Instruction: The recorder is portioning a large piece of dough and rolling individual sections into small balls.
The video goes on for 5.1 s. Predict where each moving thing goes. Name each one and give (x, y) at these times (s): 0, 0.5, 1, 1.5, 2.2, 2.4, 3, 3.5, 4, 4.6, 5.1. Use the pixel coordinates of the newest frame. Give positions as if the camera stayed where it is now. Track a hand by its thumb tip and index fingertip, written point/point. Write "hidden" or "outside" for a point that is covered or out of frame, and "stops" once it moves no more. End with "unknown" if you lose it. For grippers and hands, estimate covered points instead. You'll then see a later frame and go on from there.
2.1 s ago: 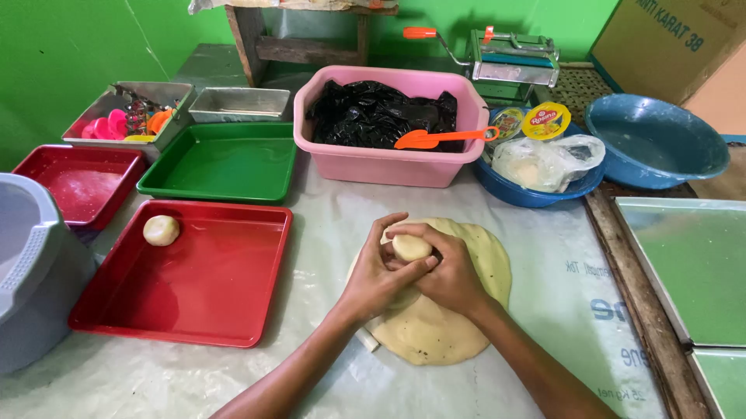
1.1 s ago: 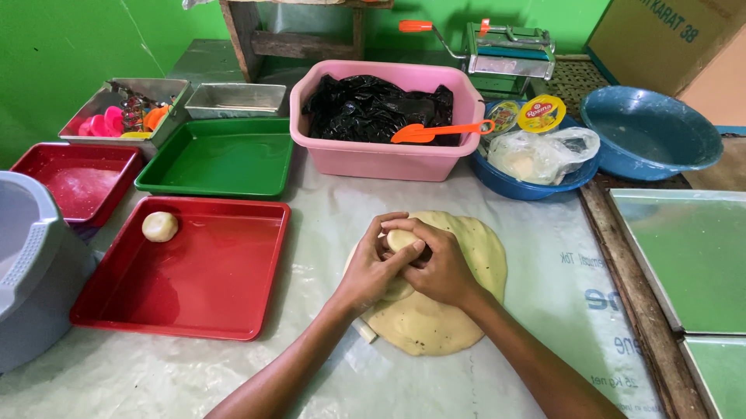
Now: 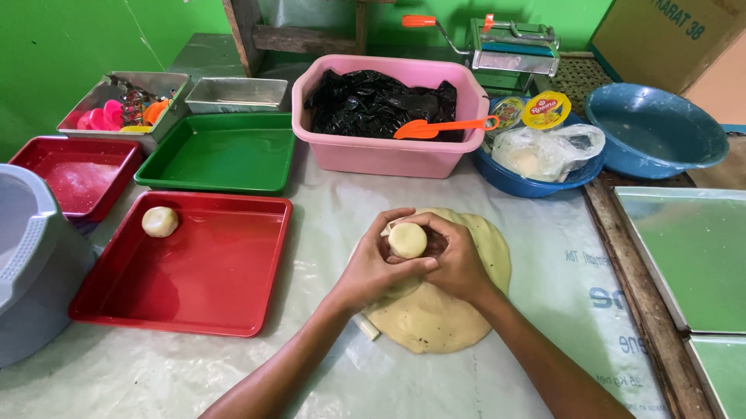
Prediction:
small dough ball: (407, 240) (399, 238) (395, 251) (394, 250) (393, 250) (397, 245) (418, 253) stops
left hand: (433, 269)/(413, 205) (438, 255)/(423, 224) (426, 269)/(414, 251) (424, 269)/(414, 248) (402, 233)/(405, 230) (399, 235)/(391, 214) (419, 249)/(397, 210) (428, 266)/(403, 209) (420, 254)/(399, 211) (420, 252)/(401, 209) (427, 267)/(402, 209)
right hand: (397, 260)/(394, 226) (414, 241)/(399, 221) (403, 245)/(380, 232) (401, 246)/(380, 232) (381, 274)/(382, 223) (382, 265)/(391, 228) (395, 258)/(399, 240) (396, 269)/(391, 240) (389, 271)/(387, 244) (390, 270)/(389, 251) (392, 271)/(395, 253)

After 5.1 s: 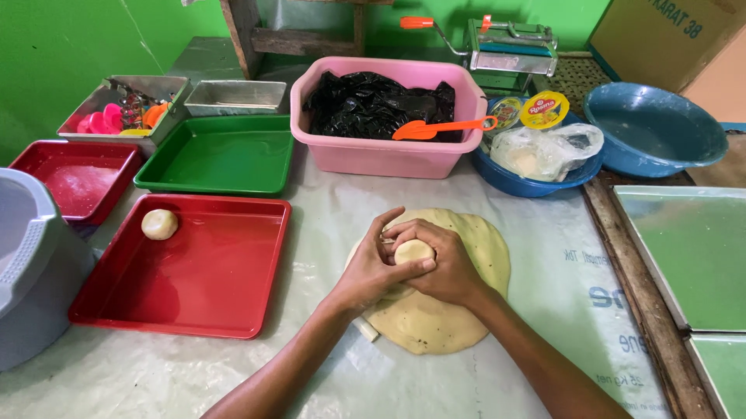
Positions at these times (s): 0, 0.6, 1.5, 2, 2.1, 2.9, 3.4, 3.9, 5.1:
small dough ball: (414, 255) (406, 242) (205, 203) (205, 209) (205, 210) (206, 218) stops
left hand: (426, 266)/(402, 209) (415, 245)/(378, 203) (402, 291)/(390, 303) (416, 305)/(402, 318) (411, 311)/(398, 325) (405, 323)/(386, 340) (398, 277)/(375, 298) (358, 235)/(360, 219) (374, 251)/(364, 196)
right hand: (392, 270)/(394, 252) (411, 262)/(392, 230) (193, 222)/(180, 201) (198, 226)/(191, 206) (196, 226)/(191, 207) (204, 226)/(199, 212) (209, 218)/(211, 208) (360, 191)/(357, 177) (391, 250)/(388, 228)

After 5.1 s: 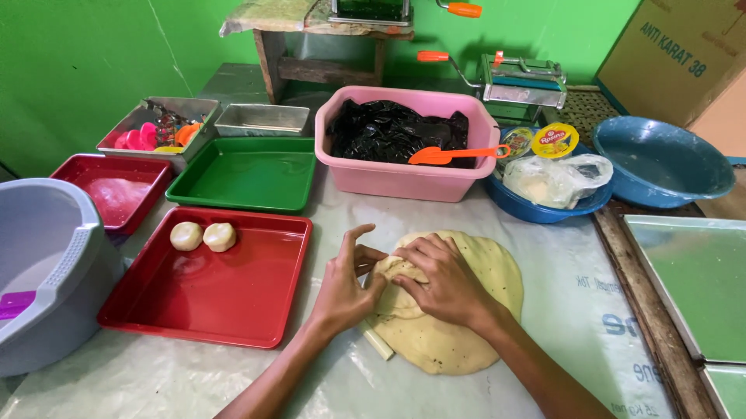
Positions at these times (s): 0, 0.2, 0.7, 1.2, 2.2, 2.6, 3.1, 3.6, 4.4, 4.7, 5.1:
small dough ball: hidden hidden hidden hidden hidden hidden hidden (430, 258) (377, 260) (368, 258) (348, 273)
left hand: (378, 279)/(370, 225) (379, 273)/(373, 226) (390, 267)/(395, 260) (392, 272)/(394, 265) (379, 275)/(379, 240) (390, 289)/(400, 268) (413, 298)/(401, 280) (416, 299)/(409, 276) (359, 249)/(385, 220) (389, 254)/(392, 228) (350, 232)/(362, 275)
right hand: (394, 279)/(393, 257) (400, 277)/(400, 258) (407, 272)/(407, 255) (399, 275)/(395, 264) (393, 278)/(400, 273) (392, 269)/(411, 273) (397, 262)/(416, 278) (405, 251)/(424, 277) (397, 259)/(382, 236) (371, 277)/(372, 263) (388, 261)/(390, 238)

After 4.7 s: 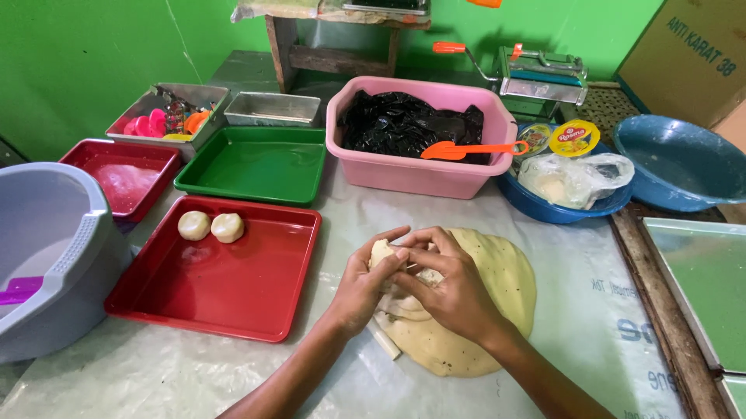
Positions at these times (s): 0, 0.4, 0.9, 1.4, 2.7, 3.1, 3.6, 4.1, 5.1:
small dough ball: (384, 256) (362, 270) (399, 253) (440, 265) (369, 270) (380, 274) (394, 265) (392, 282) (385, 278)
left hand: (405, 252)/(407, 226) (364, 229)/(375, 272) (357, 235)/(408, 237) (383, 254)/(420, 281) (402, 250)/(395, 278) (408, 250)/(399, 292) (406, 257)/(413, 268) (384, 245)/(386, 290) (409, 262)/(396, 285)
right hand: (387, 275)/(388, 261) (404, 260)/(407, 236) (388, 289)/(389, 240) (450, 242)/(478, 277) (395, 289)/(400, 245) (408, 278)/(403, 245) (417, 272)/(410, 243) (394, 292)/(390, 269) (410, 278)/(402, 266)

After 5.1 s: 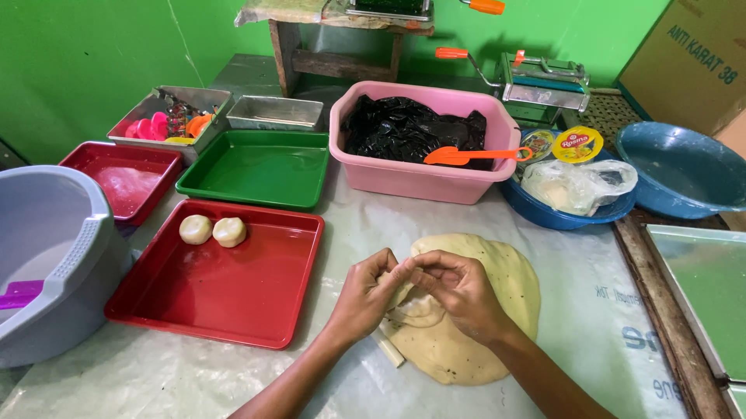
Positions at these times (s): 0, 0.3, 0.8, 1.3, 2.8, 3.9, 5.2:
small dough ball: (386, 280) (384, 278) (384, 277) (379, 282) (418, 278) hidden (478, 300)
left hand: (410, 265)/(397, 287) (411, 266)/(400, 284) (393, 253)/(388, 269) (388, 247)/(382, 276) (398, 223)/(464, 234) (478, 302)/(440, 222) (518, 374)/(471, 224)
right hand: (412, 280)/(403, 268) (418, 275)/(410, 265) (445, 256)/(437, 247) (428, 295)/(429, 287) (412, 279)/(413, 239) (481, 290)/(447, 214) (507, 251)/(469, 203)

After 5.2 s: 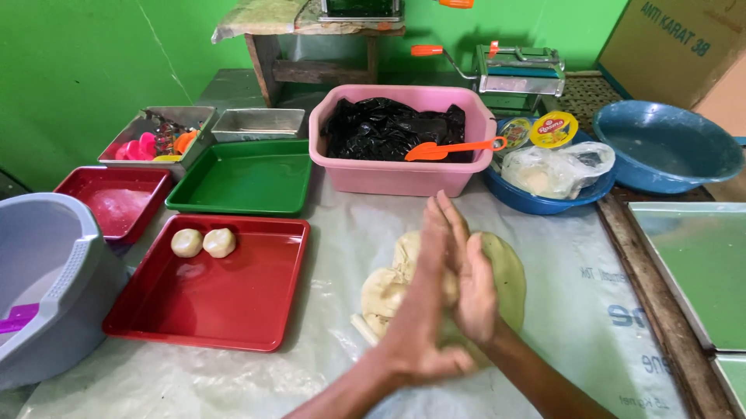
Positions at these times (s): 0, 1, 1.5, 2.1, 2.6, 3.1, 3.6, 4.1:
small dough ball: (449, 287) (384, 286) (453, 287) (404, 252) (371, 242) (375, 246) (381, 249) (379, 267)
left hand: (478, 352)/(437, 215) (354, 246)/(341, 191) (460, 307)/(447, 247) (402, 241)/(385, 215) (377, 235)/(375, 224) (385, 240)/(384, 230) (389, 240)/(389, 231) (382, 244)/(389, 235)
right hand: (476, 238)/(440, 196) (407, 298)/(382, 245) (487, 231)/(450, 192) (403, 279)/(395, 233) (415, 288)/(418, 263) (420, 286)/(423, 284) (418, 284)/(418, 285) (424, 281)/(421, 279)

